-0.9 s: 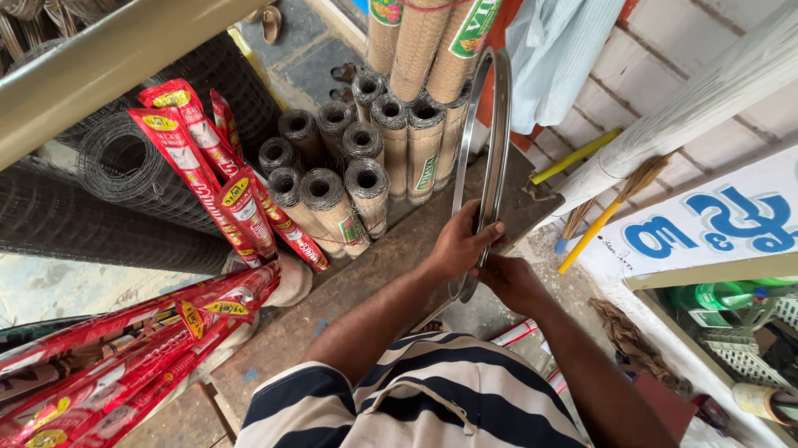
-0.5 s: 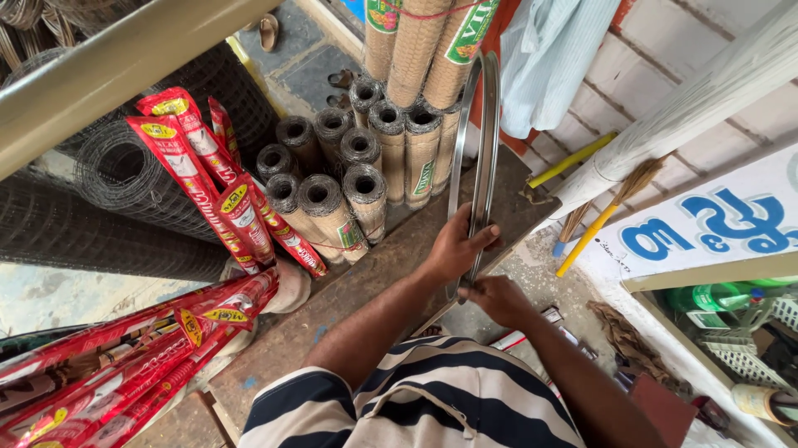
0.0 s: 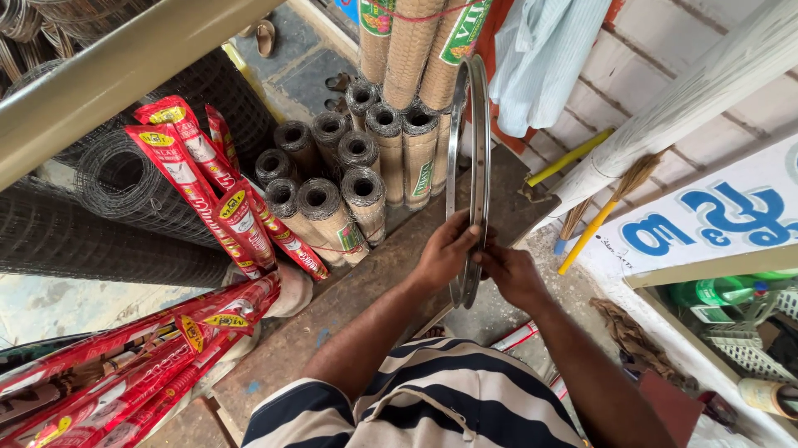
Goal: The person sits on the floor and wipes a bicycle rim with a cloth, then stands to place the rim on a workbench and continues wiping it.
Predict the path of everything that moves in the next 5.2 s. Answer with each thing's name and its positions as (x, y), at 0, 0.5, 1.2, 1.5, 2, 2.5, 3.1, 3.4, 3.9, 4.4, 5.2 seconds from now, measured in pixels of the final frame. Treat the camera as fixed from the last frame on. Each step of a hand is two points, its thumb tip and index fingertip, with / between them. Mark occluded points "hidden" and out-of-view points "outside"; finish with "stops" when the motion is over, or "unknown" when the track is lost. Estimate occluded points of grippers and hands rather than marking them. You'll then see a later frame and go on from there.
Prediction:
silver metal bicycle rim: (469, 182) (478, 182) (505, 277) (466, 276) (458, 279) (458, 282) (463, 277) (467, 279) (537, 232) (504, 213) (501, 211)
left hand: (477, 225)/(484, 214) (469, 227)/(478, 220) (416, 243)/(398, 225) (401, 219)/(391, 221) (396, 218)/(386, 221) (395, 220)/(385, 222) (401, 216)/(392, 219) (405, 214)/(394, 209) (522, 343)/(522, 328) (531, 210)/(524, 222) (534, 232)/(524, 231)
right hand: (475, 257)/(475, 258) (498, 229)/(520, 201) (602, 338)/(594, 338) (546, 334)/(544, 339) (536, 332)/(534, 345) (535, 328)/(538, 345) (540, 319)/(538, 330) (539, 318)/(538, 336) (640, 238)/(614, 238) (459, 339)/(455, 332) (488, 313)/(488, 309)

